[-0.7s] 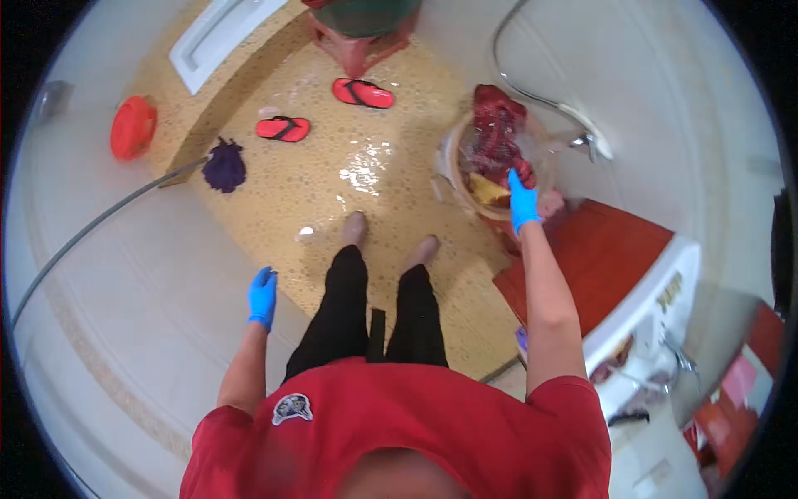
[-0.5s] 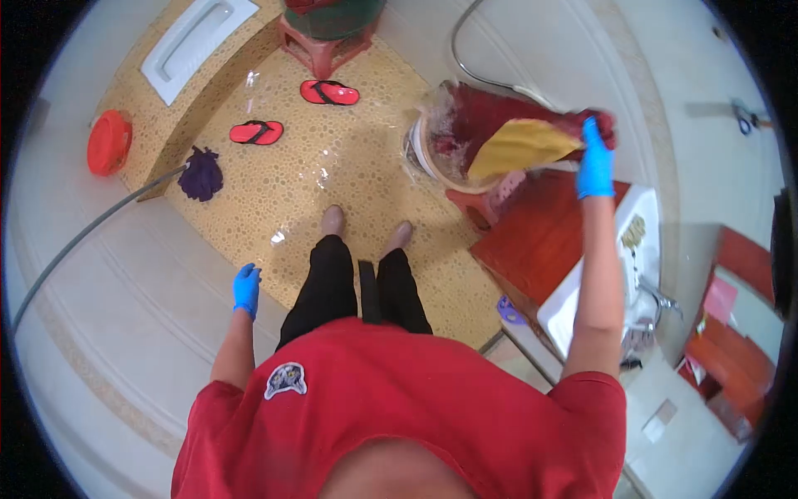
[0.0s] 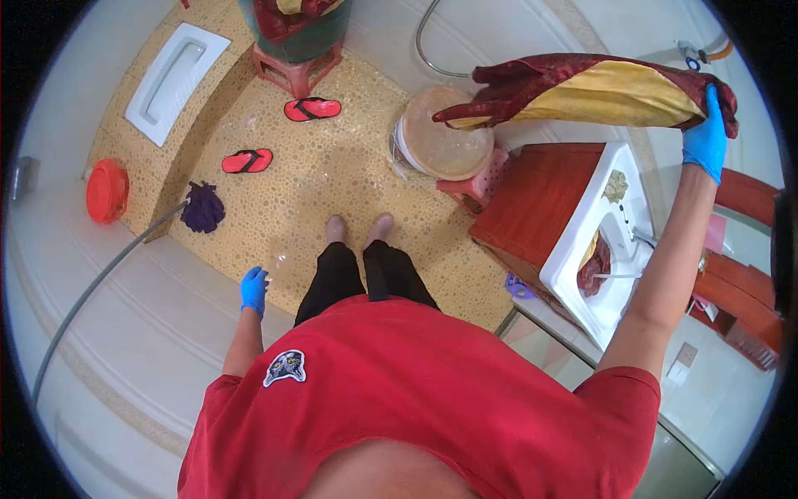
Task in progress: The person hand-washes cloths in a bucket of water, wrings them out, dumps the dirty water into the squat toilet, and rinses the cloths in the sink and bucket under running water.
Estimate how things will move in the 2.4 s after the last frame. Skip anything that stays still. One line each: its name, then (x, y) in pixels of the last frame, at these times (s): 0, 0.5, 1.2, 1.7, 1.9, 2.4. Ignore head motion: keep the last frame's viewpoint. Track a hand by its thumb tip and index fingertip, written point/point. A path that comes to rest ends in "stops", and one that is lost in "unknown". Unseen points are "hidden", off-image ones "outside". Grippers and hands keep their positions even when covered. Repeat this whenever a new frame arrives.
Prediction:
dark red and yellow cloth: (596, 92) (460, 128) (455, 128) (531, 80) (575, 114) (559, 131)
left hand: (263, 271)/(262, 266) (268, 294)/(265, 292) (307, 253)/(295, 245) (456, 128)/(451, 101) (482, 70)/(484, 62) (580, 115)/(598, 98)
right hand: (707, 86)/(701, 78) (473, 115)/(484, 112) (440, 142)/(447, 140) (643, 139)/(636, 124) (663, 188)/(662, 170) (503, 189)/(525, 196)

